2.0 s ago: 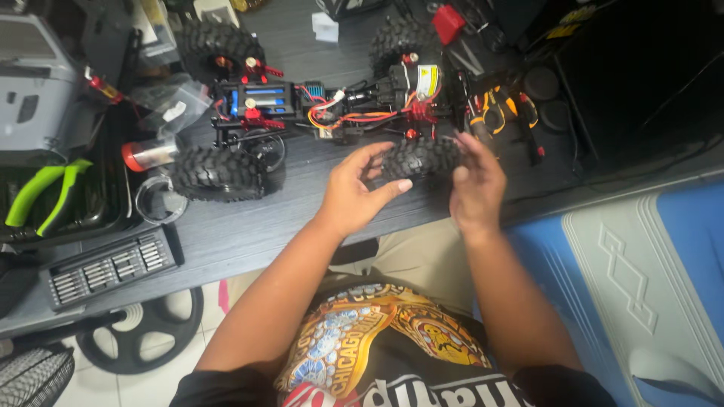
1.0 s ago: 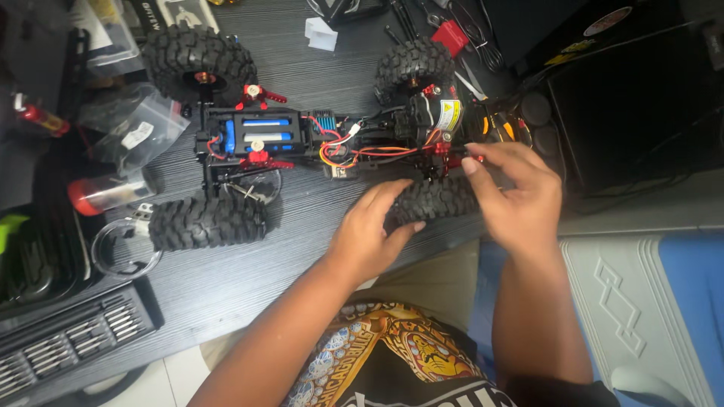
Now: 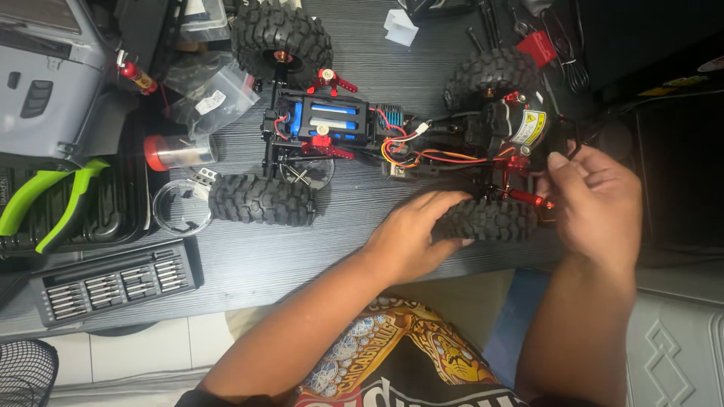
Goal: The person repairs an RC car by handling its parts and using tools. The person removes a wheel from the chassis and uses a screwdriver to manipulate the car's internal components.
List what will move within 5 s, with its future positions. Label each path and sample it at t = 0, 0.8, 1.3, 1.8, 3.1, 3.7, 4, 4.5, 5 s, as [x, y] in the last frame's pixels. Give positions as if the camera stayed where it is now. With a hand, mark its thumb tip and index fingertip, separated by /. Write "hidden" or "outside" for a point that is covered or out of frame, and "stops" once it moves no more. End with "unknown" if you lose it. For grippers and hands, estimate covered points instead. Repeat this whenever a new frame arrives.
left hand: [465, 244]/[467, 194] [469, 246]/[466, 188] [470, 252]/[453, 175] [469, 249]/[451, 176] [474, 256]/[469, 197] [470, 249]/[468, 197] [470, 247]/[470, 195] [473, 252]/[463, 195] [455, 251]/[462, 198]
right hand: [555, 158]/[547, 153] [546, 169]/[540, 153] [549, 153]/[539, 159] [540, 167]/[530, 152] [532, 187]/[536, 174] [533, 179]/[542, 172] [539, 182]/[546, 175] [532, 183]/[539, 172] [534, 183]/[546, 171]

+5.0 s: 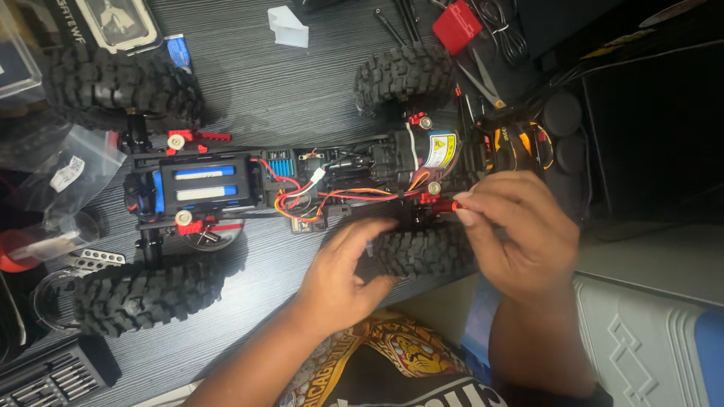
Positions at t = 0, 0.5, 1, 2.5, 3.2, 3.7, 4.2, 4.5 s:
RC car chassis with four black tires: [301, 184] [306, 184] [305, 185] [292, 176] [299, 168] [283, 176] [292, 156] [294, 153]
left hand: [393, 278]/[390, 220] [365, 256]/[390, 215] [369, 265]/[389, 214] [409, 286]/[388, 206] [408, 279]/[386, 206] [400, 284]/[368, 224] outside [112, 162]/[120, 180]
right hand: [459, 205]/[467, 195] [457, 206]/[464, 197] [457, 207]/[466, 197] [464, 204]/[473, 195] [473, 214]/[489, 200] [508, 181]/[483, 148] [478, 150]/[453, 143] [465, 139]/[438, 139]

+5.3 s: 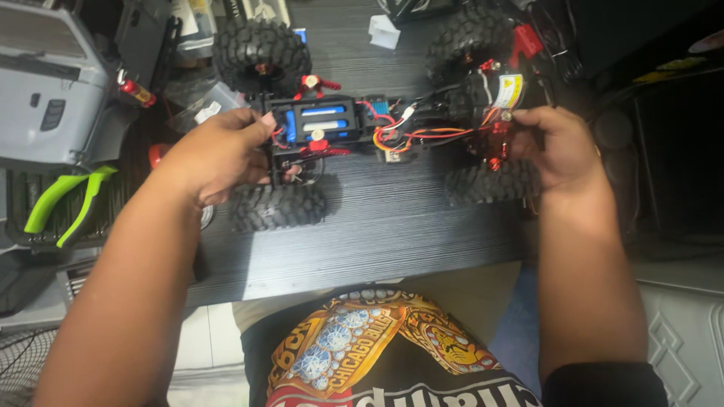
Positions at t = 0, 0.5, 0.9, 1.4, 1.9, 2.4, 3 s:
RC car chassis with four black tires: [387, 122] [385, 122] [378, 136] [367, 138] [373, 132] stops
left hand: [271, 117]/[282, 131] [259, 126]/[264, 130] [362, 274]/[347, 273] [373, 245]/[371, 242] [397, 232]/[376, 212] [397, 233]/[375, 200] [396, 235]/[375, 212]
right hand: [524, 111]/[511, 113] [534, 109]/[518, 100] [416, 249]/[405, 231] [379, 180]/[372, 128] [367, 168]/[363, 128] [372, 164]/[370, 121] [371, 167]/[368, 133]

